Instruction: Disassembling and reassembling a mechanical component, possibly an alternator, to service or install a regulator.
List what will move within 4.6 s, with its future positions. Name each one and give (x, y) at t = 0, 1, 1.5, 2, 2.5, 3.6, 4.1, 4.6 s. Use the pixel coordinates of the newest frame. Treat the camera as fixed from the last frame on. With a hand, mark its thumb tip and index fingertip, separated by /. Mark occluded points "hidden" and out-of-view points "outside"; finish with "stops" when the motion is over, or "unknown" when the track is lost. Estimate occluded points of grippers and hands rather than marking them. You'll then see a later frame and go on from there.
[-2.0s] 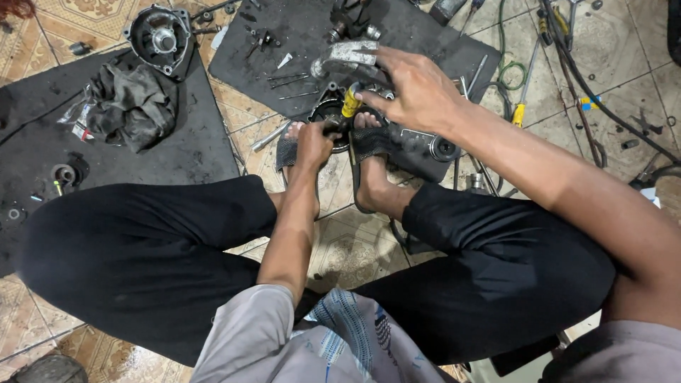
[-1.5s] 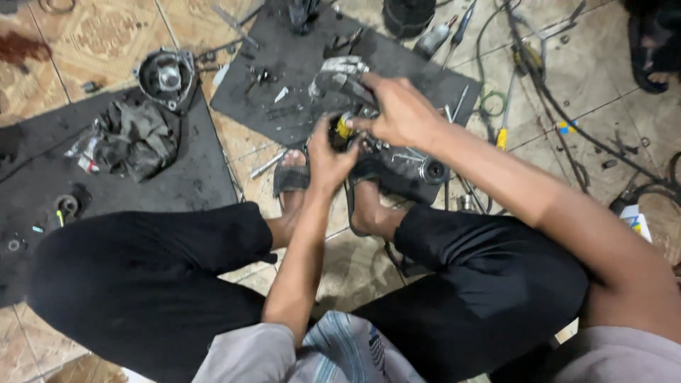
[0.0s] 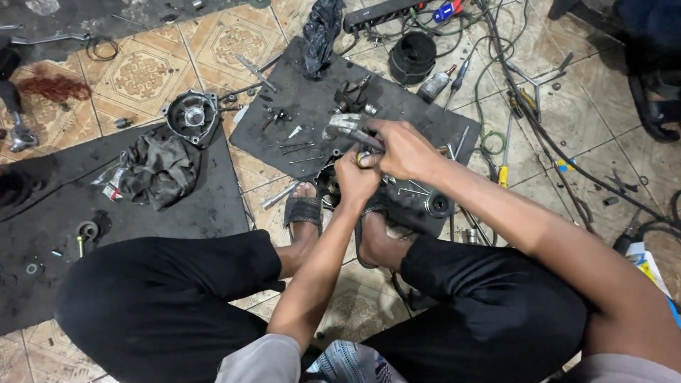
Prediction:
claw hammer with dark handle: (353, 130) (387, 114) (389, 107) (391, 128) (403, 132) (410, 115) (519, 74) hidden
yellow-handled screwdriver with metal cap: (364, 161) (351, 160) (364, 166) (366, 164) (354, 158) (357, 164) (333, 135) (411, 74)
left hand: (377, 157)/(372, 159) (365, 145)/(364, 164) (381, 154)/(368, 167) (379, 149)/(375, 159) (368, 155)/(364, 166) (375, 160)/(369, 172) (359, 123)/(349, 141) (405, 93)/(403, 85)
right hand: (364, 164)/(367, 133) (382, 132)/(399, 140) (392, 121)/(407, 129) (397, 140)/(403, 135) (403, 155)/(417, 154) (403, 147)/(409, 148) (494, 70)/(490, 60) (469, 181)/(477, 184)

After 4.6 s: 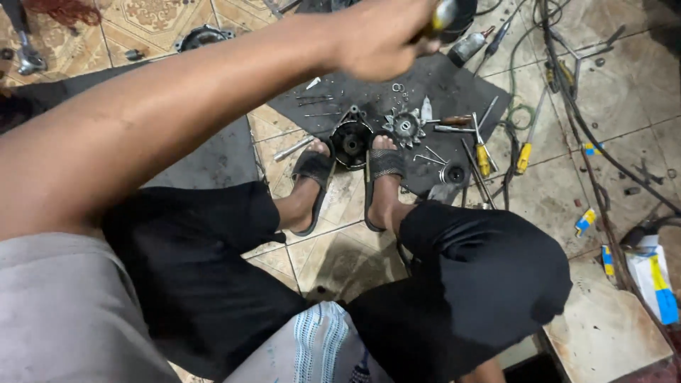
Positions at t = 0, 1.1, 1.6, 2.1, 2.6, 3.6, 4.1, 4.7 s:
yellow-handled screwdriver with metal cap: (441, 16) (365, 110) (359, 115) (351, 113) (349, 113) (348, 112) (347, 111) (344, 116)
left hand: (429, 41)/(428, 30) (367, 139)/(364, 86) (340, 148)/(343, 141) (333, 151)/(334, 139) stops
right hand: (486, 151)/(493, 155) (362, 124)/(373, 90) (359, 112)/(372, 83) (349, 111)/(360, 86) (347, 112)/(360, 86) (345, 112)/(360, 86) (345, 113)/(360, 86) (352, 115)/(348, 101)

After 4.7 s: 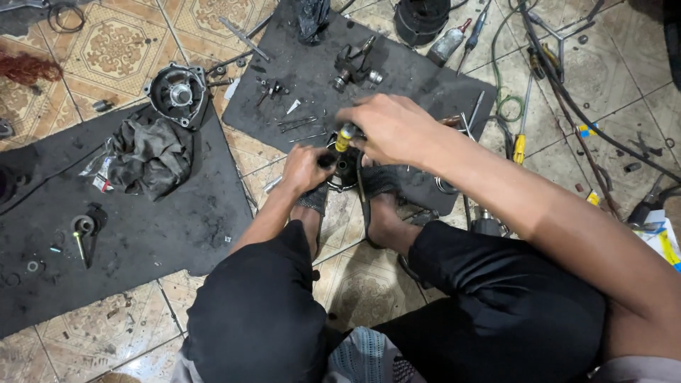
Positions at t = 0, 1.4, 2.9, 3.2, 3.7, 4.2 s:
yellow-handled screwdriver with metal cap: (344, 139) hidden hidden hidden hidden (361, 146)
left hand: (333, 169)/(332, 159) (334, 172)/(331, 167) (330, 174)/(328, 167) (329, 178)/(328, 167) (334, 168)/(333, 160) (348, 162)/(356, 155)
right hand: (353, 142)/(347, 128) (346, 153)/(351, 161) (341, 153)/(344, 154) (335, 165)/(341, 170) (345, 139)/(354, 147) (374, 147)/(385, 134)

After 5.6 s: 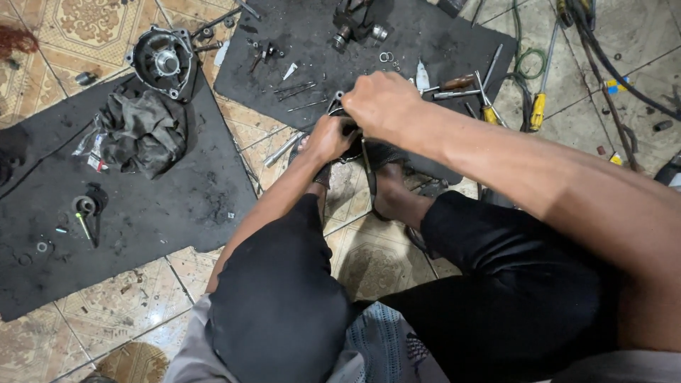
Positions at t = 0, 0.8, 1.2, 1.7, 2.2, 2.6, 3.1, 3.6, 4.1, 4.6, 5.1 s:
claw hammer with dark handle: hidden hidden hidden hidden (482, 152) (432, 91) (431, 112) (465, 89) (493, 58) (446, 58) (413, 85)
yellow-handled screwdriver with metal cap: hidden hidden (377, 115) (387, 114) (388, 119) (393, 121) (393, 121) (387, 114) (386, 121) (387, 119) (329, 103)
left hand: (357, 134)/(357, 130) (384, 119)/(386, 96) (414, 103)/(395, 119) (413, 94)/(396, 123) (414, 102)/(397, 130) (413, 105)/(406, 123) (412, 114)/(404, 128) (411, 117)/(400, 125) (411, 120)/(393, 133) (408, 120)/(400, 129) (349, 88)/(348, 93)
right hand: (366, 119)/(371, 113) (352, 110)/(347, 54) (470, 99)/(475, 87) (376, 166)/(375, 162) (460, 148)/(462, 130) (439, 126)/(454, 115) (445, 129)/(456, 125) (455, 125)/(468, 113) (460, 106)/(473, 105) (457, 83)/(468, 67) (424, 118)/(432, 108)

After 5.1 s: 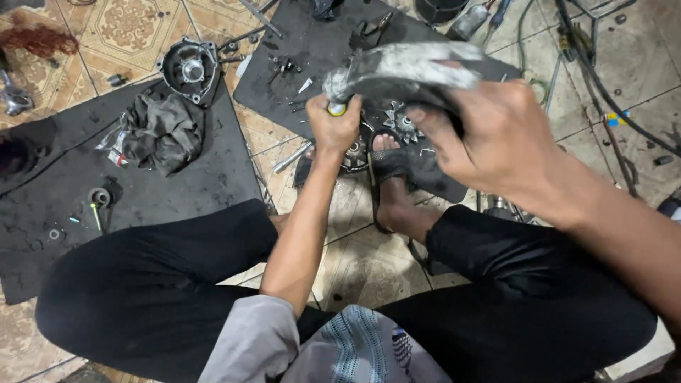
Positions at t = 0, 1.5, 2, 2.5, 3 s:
claw hammer with dark handle: (413, 77) (442, 60) (441, 57) stops
yellow-handled screwdriver with metal cap: (336, 109) (313, 107) (333, 108) (338, 110) (334, 107)
left hand: (355, 96)/(354, 101) (326, 84)/(329, 111) (353, 90)/(347, 114) (359, 92)/(350, 119) (354, 88)/(348, 114)
right hand: (421, 104)/(429, 97) (440, 81)/(450, 82) (441, 82)/(449, 74) (440, 81)/(452, 70) (437, 84)/(448, 76)

